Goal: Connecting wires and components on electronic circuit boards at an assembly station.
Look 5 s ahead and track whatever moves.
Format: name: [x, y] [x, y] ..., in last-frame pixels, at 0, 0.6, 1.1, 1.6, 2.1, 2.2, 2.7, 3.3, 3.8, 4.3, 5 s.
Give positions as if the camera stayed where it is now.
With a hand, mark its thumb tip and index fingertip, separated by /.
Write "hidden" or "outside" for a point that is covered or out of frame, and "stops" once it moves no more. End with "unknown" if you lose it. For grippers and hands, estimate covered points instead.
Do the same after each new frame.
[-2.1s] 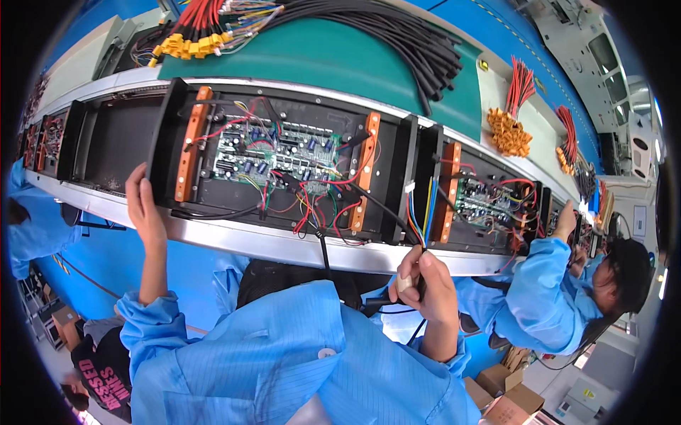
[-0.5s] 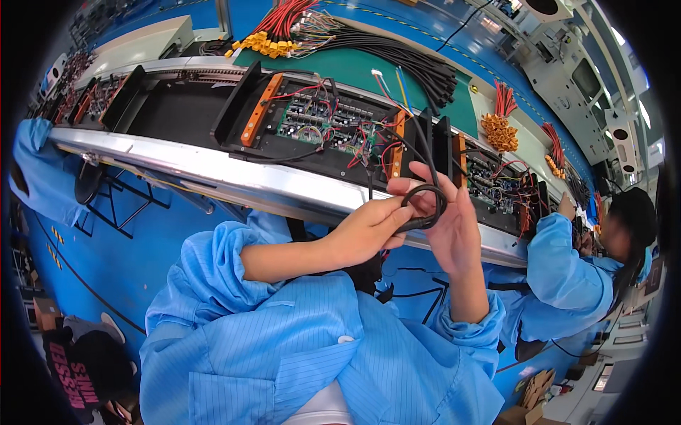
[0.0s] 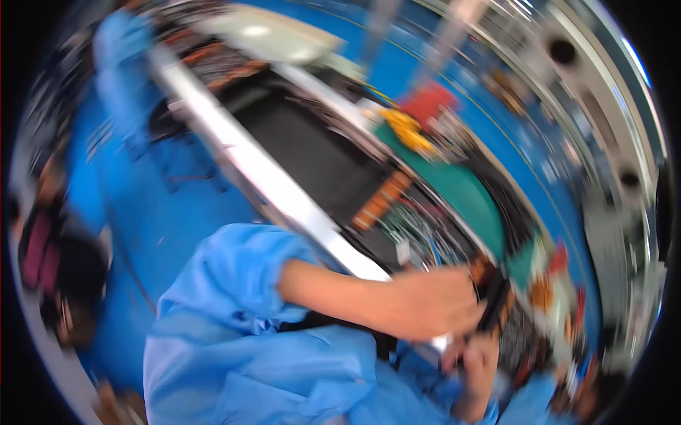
black cable with coloured wires and white connector: [492, 297] [508, 296] [519, 295] [539, 268] [533, 274] [532, 270] [533, 263] [513, 278] [508, 307] [498, 294] [497, 292]
left hand: [461, 321]/[486, 309] [448, 325]/[445, 318] [506, 295]/[495, 290] [518, 265]/[508, 260] [518, 261]/[512, 257] [514, 260]/[509, 258] [514, 253]/[515, 251] [509, 245]/[510, 240] [458, 278]/[473, 271] [443, 308]/[458, 287] [439, 311]/[456, 285]
right hand: [467, 350]/[447, 363] [470, 385]/[449, 373] [546, 330]/[544, 311] [492, 277]/[485, 271] [488, 268]/[483, 268] [487, 269]/[481, 268] [484, 266]/[480, 266] [490, 257]/[491, 251] [488, 260]/[491, 254] [467, 272]/[468, 263] [463, 274]/[462, 270]

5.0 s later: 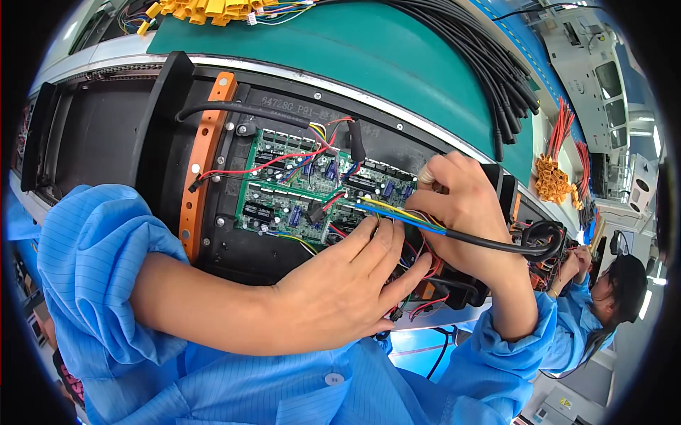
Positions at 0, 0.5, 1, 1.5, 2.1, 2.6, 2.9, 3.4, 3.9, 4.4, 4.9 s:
black cable with coloured wires and white connector: [495, 245] [489, 246] [488, 240] [488, 236] [486, 238] [488, 237] [485, 237] [487, 230] [487, 230] [483, 239] [482, 237]
left hand: [395, 315]/[415, 255] [391, 318]/[415, 257] [382, 319]/[416, 259] [389, 316]/[411, 256] [380, 313]/[414, 258] stops

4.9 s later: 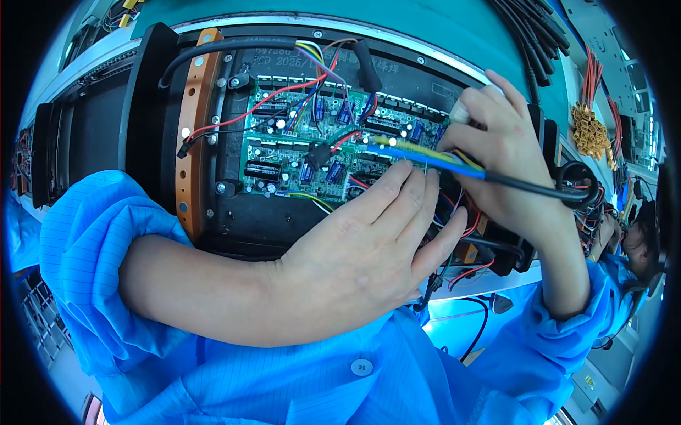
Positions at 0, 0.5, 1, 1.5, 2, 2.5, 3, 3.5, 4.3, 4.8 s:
black cable with coloured wires and white connector: [530, 187] [532, 172] [525, 185] [527, 180] [528, 185] [526, 186] [515, 240] [519, 229] [527, 220] [533, 166]
right hand: [457, 152]/[462, 148] [458, 151]/[457, 146] [456, 154]/[454, 149] [460, 152]/[458, 149] [451, 144]/[451, 148] [458, 152]/[451, 145] [452, 167]/[452, 168] [456, 183]/[454, 176] [457, 174]/[453, 168] [459, 153]/[457, 150]

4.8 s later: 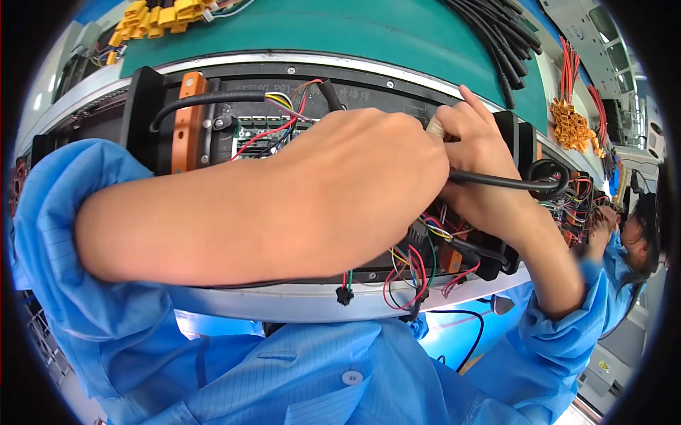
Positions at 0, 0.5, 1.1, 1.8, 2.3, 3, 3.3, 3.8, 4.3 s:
black cable with coloured wires and white connector: [505, 183] [485, 185] [500, 175] [496, 207] [505, 216] [501, 217] [503, 238] [485, 306] [483, 307]
left hand: [387, 196]/[394, 184] [401, 178]/[398, 171] [413, 167]/[407, 161] [389, 179]/[387, 175] [391, 179]/[387, 172] [371, 184]/[391, 176] [392, 187]/[391, 187] [401, 198]/[397, 198] [398, 191]/[398, 190]
right hand: [434, 176]/[432, 173] [418, 177]/[414, 162] [428, 177]/[423, 147] [450, 220]/[446, 166] [488, 214]/[468, 190] [484, 215]/[463, 207] [470, 237]/[465, 218] [439, 282]/[433, 269] [434, 281]/[428, 262]

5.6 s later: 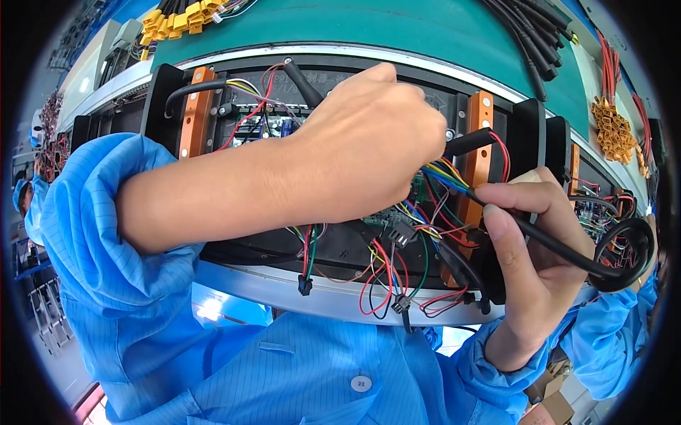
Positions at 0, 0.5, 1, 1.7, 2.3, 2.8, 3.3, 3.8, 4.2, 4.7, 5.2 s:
black cable with coloured wires and white connector: [537, 236] [540, 231] [619, 247] hidden hidden hidden hidden hidden hidden hidden outside
left hand: [396, 156]/[399, 157] [400, 149]/[399, 149] [417, 166]/[410, 162] [354, 272]/[390, 256] [394, 344]/[411, 334] [418, 315]/[447, 314] [456, 343]/[484, 351] [440, 366]/[456, 376] [466, 360]/[482, 362] unknown
right hand: [488, 226]/[481, 202] [495, 219]/[487, 199] [582, 222]/[587, 178] [485, 188]/[479, 137] [489, 305]/[544, 243] [489, 328]/[543, 313] [562, 338]/[615, 311] [522, 361]/[583, 326] [529, 373]/[566, 339] unknown

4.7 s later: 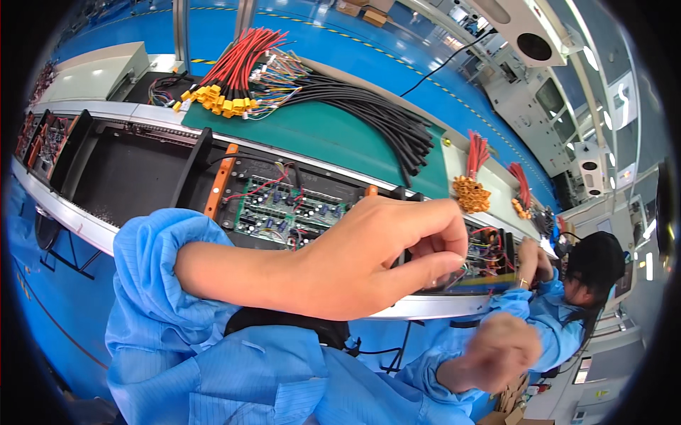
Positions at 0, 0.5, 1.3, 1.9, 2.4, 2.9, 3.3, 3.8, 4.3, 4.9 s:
black cable with coloured wires and white connector: [468, 283] [387, 315] [384, 312] [381, 313] [375, 313] stops
left hand: [437, 270]/[443, 263] [387, 275]/[391, 268] [371, 268]/[367, 259] [369, 265]/[366, 256] [362, 266]/[357, 263] [358, 265]/[352, 263] [355, 269]/[352, 267] [354, 271]/[348, 271] [349, 272]/[344, 270] [343, 257]/[342, 259]
right hand: [488, 343]/[488, 335] [394, 284]/[391, 262] [383, 268]/[391, 258] [375, 272]/[378, 265] [365, 271]/[368, 262] [365, 267]/[367, 256] [366, 271]/[369, 262] [363, 278]/[367, 271] [357, 276]/[355, 265] [363, 270]/[365, 260]

